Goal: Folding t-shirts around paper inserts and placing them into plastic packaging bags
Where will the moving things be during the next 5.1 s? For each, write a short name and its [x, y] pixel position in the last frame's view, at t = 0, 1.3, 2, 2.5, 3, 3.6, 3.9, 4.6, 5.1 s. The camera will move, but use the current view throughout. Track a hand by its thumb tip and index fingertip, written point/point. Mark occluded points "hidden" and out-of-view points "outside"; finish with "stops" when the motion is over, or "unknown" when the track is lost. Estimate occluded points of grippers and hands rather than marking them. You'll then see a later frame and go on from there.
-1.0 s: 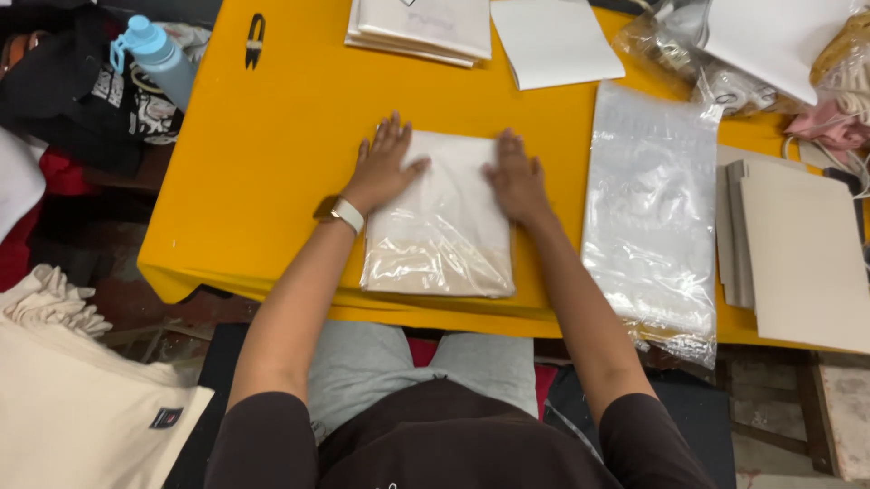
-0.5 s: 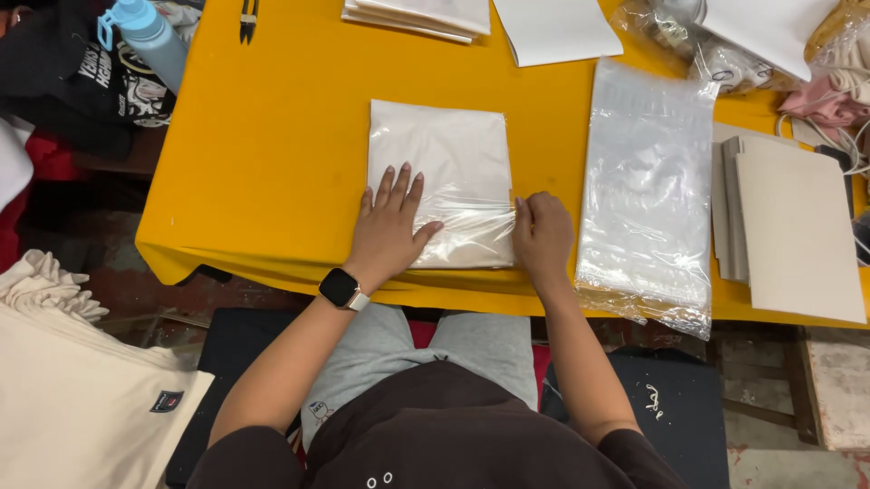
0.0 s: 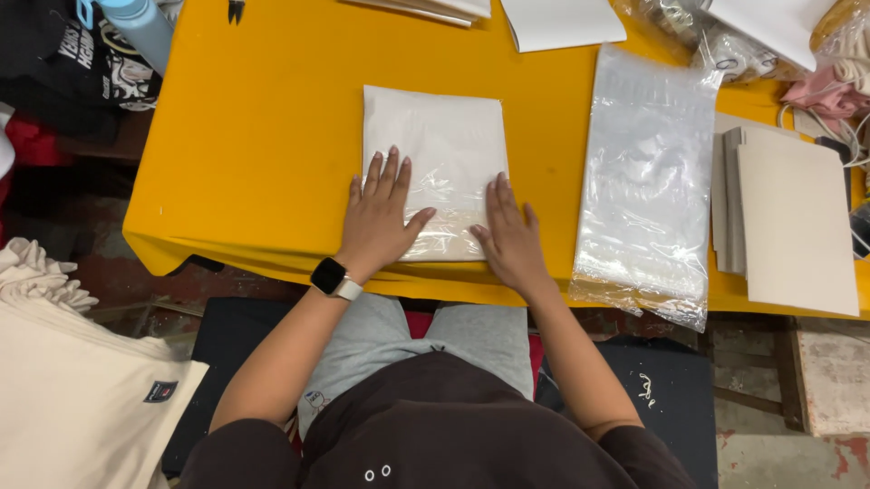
bagged cream t-shirt: [434, 173] [453, 78] [420, 148] [420, 150] outside outside outside outside outside
stack of bagged t-shirts: [421, 8] [421, 8] [421, 8] [421, 8] [421, 8] [421, 8] outside outside outside
left hand: [434, 212]/[409, 166] [376, 81]/[348, 38] [430, 142]/[417, 103] [352, 128]/[339, 122] outside outside outside outside [305, 62]/[296, 39]
right hand: [477, 226]/[487, 189] [542, 77]/[550, 70] [433, 142]/[424, 108] [490, 145]/[503, 140] outside outside outside outside [580, 180]/[612, 148]

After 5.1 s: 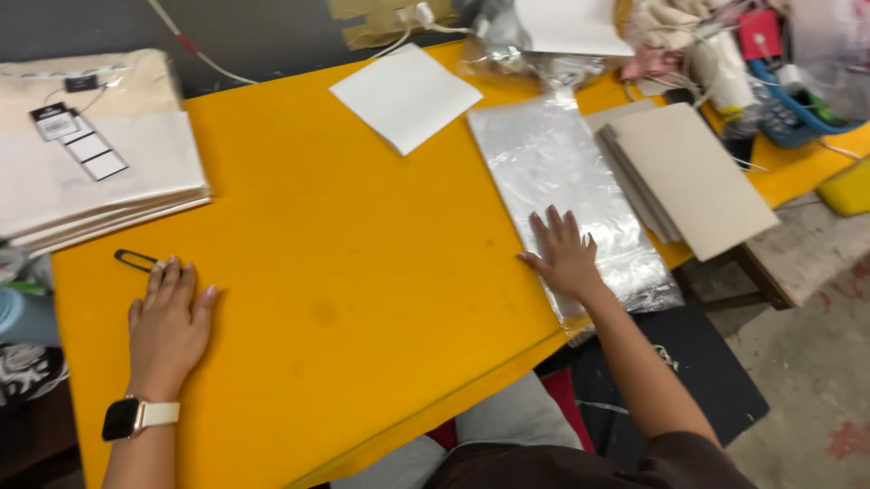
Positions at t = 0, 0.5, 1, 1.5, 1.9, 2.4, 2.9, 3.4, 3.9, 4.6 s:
stack of clear plastic bags: [568, 204] [573, 201] [579, 200] [548, 207] [541, 205] [520, 153] [507, 145] outside outside outside
folded white paper sheets: [405, 98] [405, 98] [405, 98] [405, 98] [405, 98] [405, 98] [405, 98] [407, 90] [415, 98] outside
left hand: [211, 292]/[188, 269] [327, 292]/[307, 265] [401, 290]/[384, 262] [483, 276]/[471, 246] [537, 310]/[547, 288] [488, 151]/[494, 147] [487, 159]/[467, 157] [438, 80]/[411, 60] [393, 123]/[361, 112] [485, 6]/outside
right hand: [521, 250]/[530, 208] [544, 249]/[549, 212] [563, 251]/[566, 209] [584, 192]/[615, 177] [613, 192]/[608, 168] [601, 164]/[600, 160] [563, 146]/[573, 140] [623, 13]/outside outside outside

